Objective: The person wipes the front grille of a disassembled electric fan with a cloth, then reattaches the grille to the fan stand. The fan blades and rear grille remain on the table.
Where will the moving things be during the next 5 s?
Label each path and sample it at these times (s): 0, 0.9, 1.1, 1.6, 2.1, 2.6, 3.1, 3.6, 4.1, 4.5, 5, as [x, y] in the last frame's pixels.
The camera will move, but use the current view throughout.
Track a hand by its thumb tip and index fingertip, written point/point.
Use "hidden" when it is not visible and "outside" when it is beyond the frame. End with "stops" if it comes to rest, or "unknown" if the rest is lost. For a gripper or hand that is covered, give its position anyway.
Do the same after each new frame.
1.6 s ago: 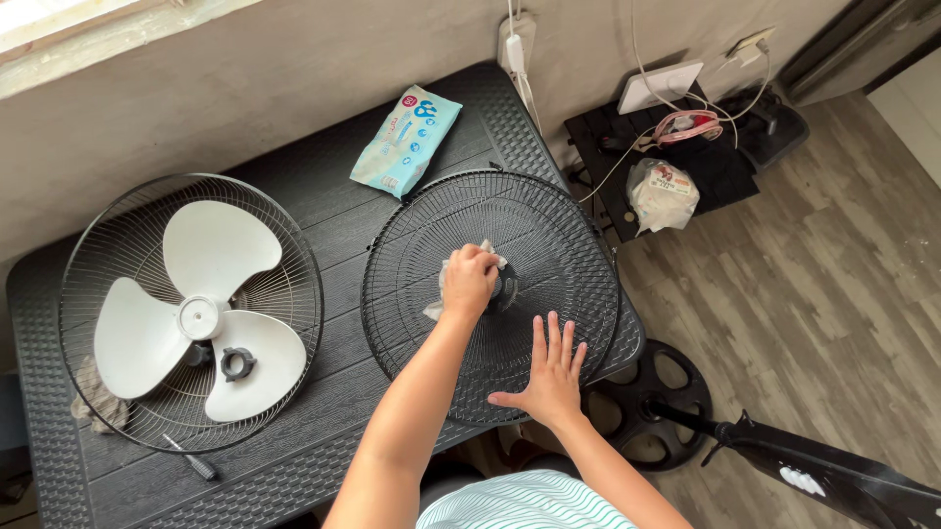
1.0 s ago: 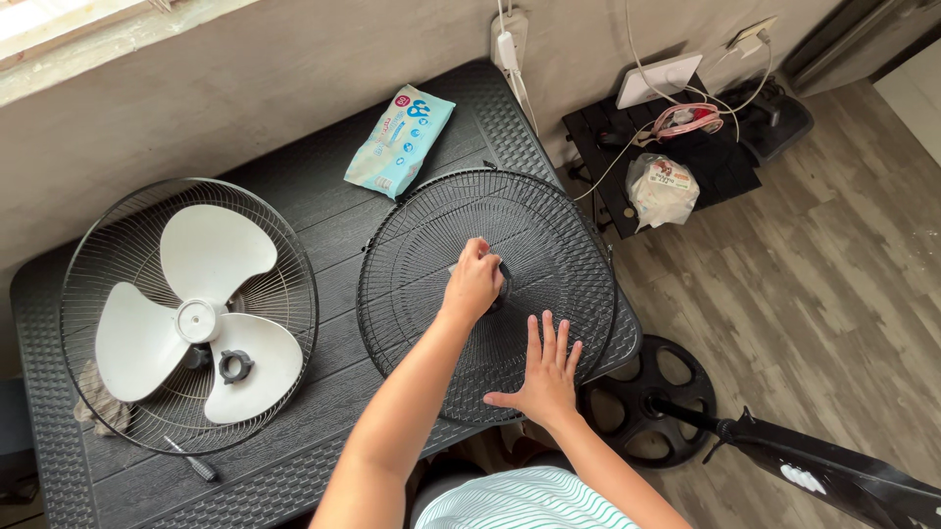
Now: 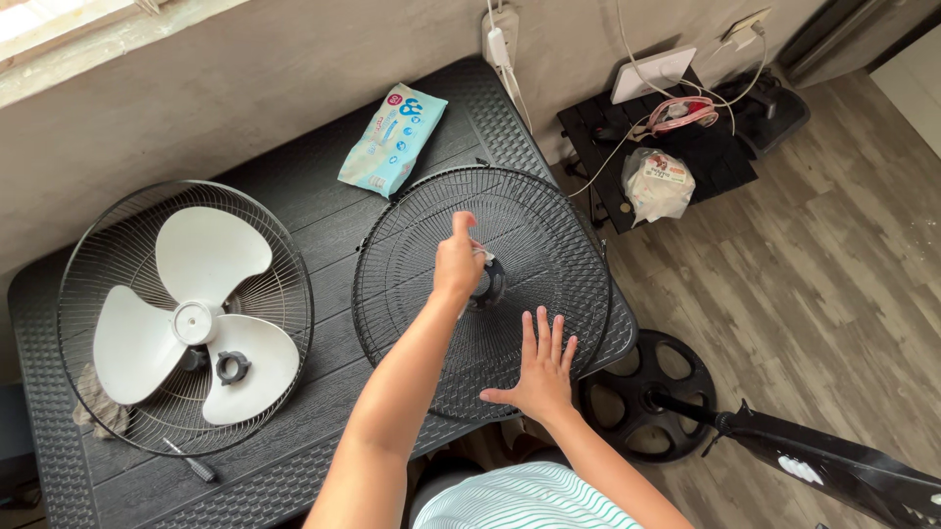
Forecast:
white wet wipe cloth: [484, 262] [466, 328] [478, 315] [484, 306] [480, 316] [452, 258] [442, 297] [481, 366] [498, 337] [471, 306] [474, 310]
left hand: [480, 252]/[475, 225] [493, 292]/[505, 275] [499, 271]/[506, 255] [495, 265]/[497, 254] [471, 344]/[487, 326] [460, 287]/[463, 261] [468, 311]/[456, 296] [484, 365]/[478, 357] [457, 364]/[435, 344] [436, 358]/[416, 331] [440, 361]/[421, 330]
right hand: [482, 400]/[532, 315] [480, 398]/[531, 314] [481, 399]/[533, 315] [482, 399]/[533, 315] [483, 400]/[534, 315] [484, 402]/[533, 316] [484, 403]/[536, 316] [501, 414]/[510, 319] [507, 328]/[498, 297] [481, 302]/[457, 280] [460, 299]/[453, 289]

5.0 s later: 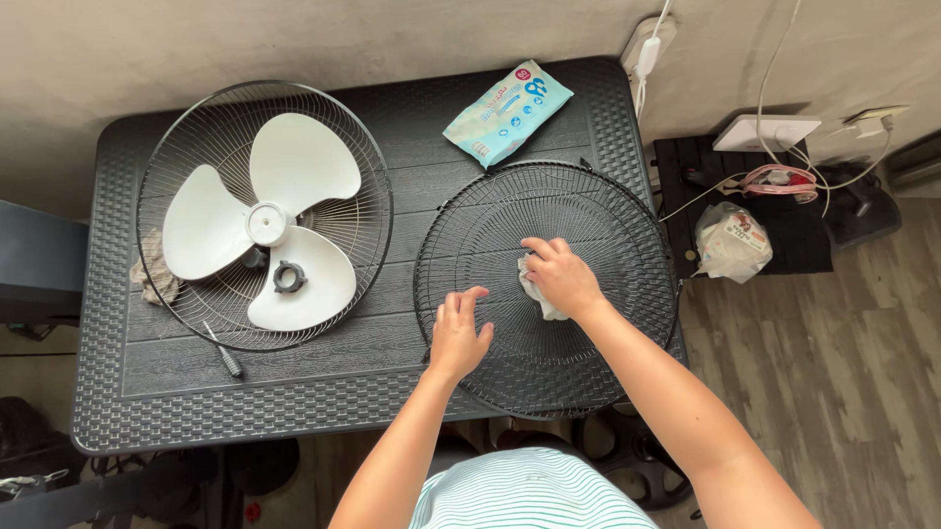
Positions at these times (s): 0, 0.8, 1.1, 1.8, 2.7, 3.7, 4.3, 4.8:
white wet wipe cloth: [540, 291] [534, 303] [529, 299] [522, 304] [553, 329] [553, 269] [535, 278] [533, 281]
right hand: [529, 275]/[526, 264] [524, 275]/[522, 271] [519, 272]/[524, 260] [522, 275]/[523, 270] [560, 315]/[553, 313] [556, 276]/[546, 267] [526, 294]/[535, 276] [531, 299]/[538, 277]

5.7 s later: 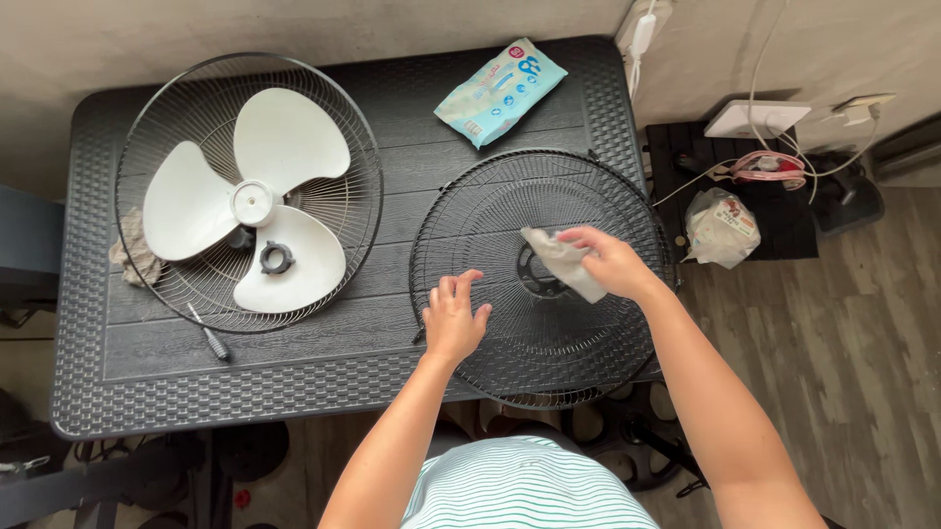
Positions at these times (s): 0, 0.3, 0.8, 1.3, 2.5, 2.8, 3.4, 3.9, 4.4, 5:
white wet wipe cloth: [563, 262] [559, 294] [576, 275] [557, 250] [554, 171] [448, 206] [564, 150] [543, 154] [475, 205] [398, 320]
left hand: [487, 308]/[478, 274] [536, 300]/[527, 247] [562, 308]/[572, 273] [521, 266]/[531, 244] [529, 185]/[548, 173] [434, 209]/[432, 197] [557, 153]/[560, 148] [538, 162]/[537, 147] [467, 225]/[480, 213] [399, 334]/[396, 319]
right hand: [587, 261]/[558, 234] [576, 279]/[557, 249] [577, 310]/[633, 266] [559, 340]/[637, 270] [565, 341]/[646, 274] [568, 338]/[650, 276] [561, 337]/[642, 275] [563, 335]/[643, 274] [562, 339]/[645, 281] [560, 341]/[635, 278]

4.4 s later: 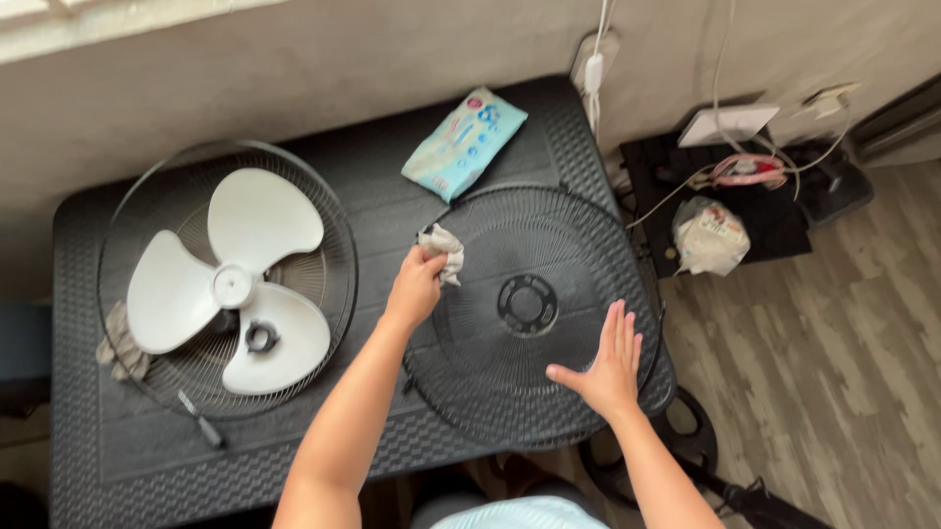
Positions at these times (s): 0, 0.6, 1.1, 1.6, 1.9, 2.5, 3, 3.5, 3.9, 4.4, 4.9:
white wet wipe cloth: [444, 253] [381, 378] [472, 424] [453, 434] [451, 417] [585, 417] [517, 359] [620, 352] [585, 329] [613, 444] [500, 389]
left hand: [439, 273]/[450, 259] [383, 392]/[379, 377] [466, 456]/[471, 443] [457, 439]/[452, 423] [456, 436]/[459, 421] [592, 473]/[589, 468] [506, 387]/[518, 363] [600, 407]/[615, 394] [551, 338]/[563, 315] [575, 438]/[595, 431] [509, 393]/[497, 362]
right hand: [548, 374]/[619, 305] [546, 375]/[609, 303] [545, 378]/[605, 302] [544, 379]/[604, 304] [544, 377]/[604, 303] [583, 340]/[615, 299] [613, 431]/[594, 436] [586, 432]/[576, 435] [587, 433]/[576, 437] [602, 431]/[586, 435] [565, 346]/[566, 331]

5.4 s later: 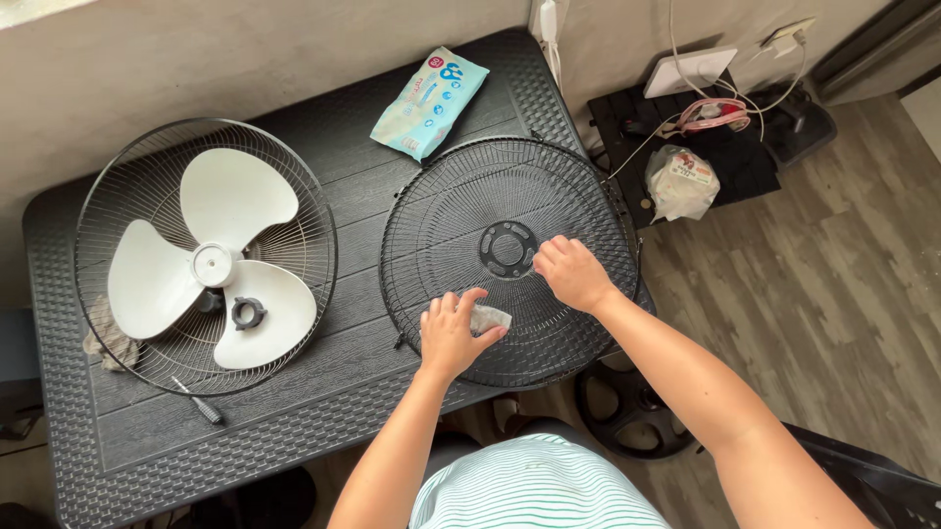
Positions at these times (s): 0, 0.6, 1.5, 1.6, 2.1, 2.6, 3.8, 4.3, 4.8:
white wet wipe cloth: [490, 319] [488, 320] [485, 316] [487, 317] [486, 321] [484, 319] [311, 380] [306, 356] [306, 356]
left hand: [503, 332]/[483, 294] [503, 331]/[481, 295] [503, 326]/[477, 293] [503, 326]/[477, 295] [503, 330]/[478, 297] [503, 329]/[478, 297] [327, 378]/[281, 373] [293, 351]/[270, 325] [361, 299]/[362, 275]
right hand: [539, 271]/[542, 268] [534, 281]/[529, 263] [535, 271]/[533, 262] [527, 276]/[525, 267] [517, 255]/[518, 253] [509, 281]/[510, 276] [334, 304]/[323, 296] [325, 330]/[313, 298] [442, 300]/[443, 279]

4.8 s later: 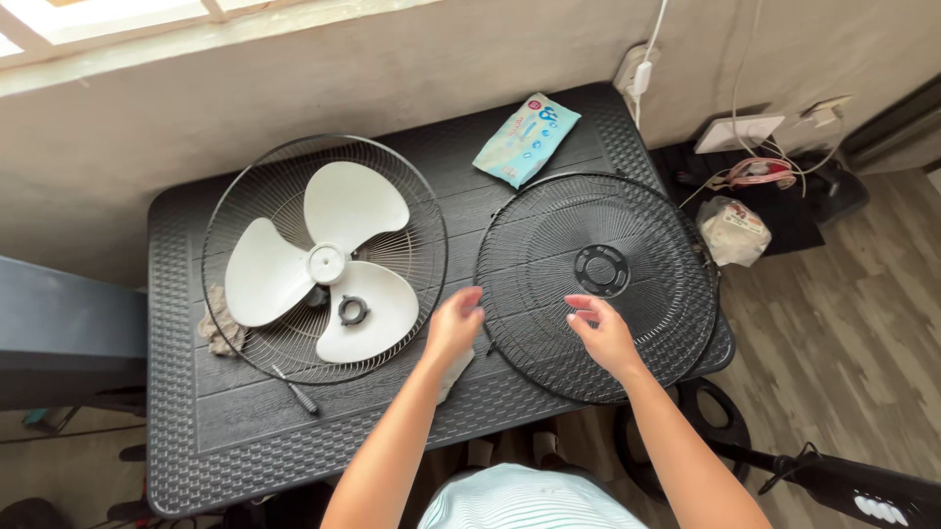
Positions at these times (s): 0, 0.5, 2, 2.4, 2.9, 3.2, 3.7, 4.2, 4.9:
black wire fan grille with ring hub: [598, 282] [598, 282] [598, 282] [598, 282] [593, 276] [597, 276] [595, 279] [599, 278] [647, 249]
left hand: [479, 312]/[478, 290] [496, 250]/[496, 239] [504, 260]/[481, 221] [494, 279]/[468, 268] [485, 277]/[465, 275] [488, 273]/[467, 273] [482, 269]/[474, 280] [503, 251]/[492, 270] [503, 215]/[497, 252]
right hand: [565, 317]/[563, 298] [588, 331]/[582, 315] [538, 307]/[537, 286] [637, 298]/[673, 278] [670, 310]/[708, 314] [668, 312]/[703, 315] [674, 318]/[706, 316] [687, 317]/[716, 317] [747, 348]/[739, 347]

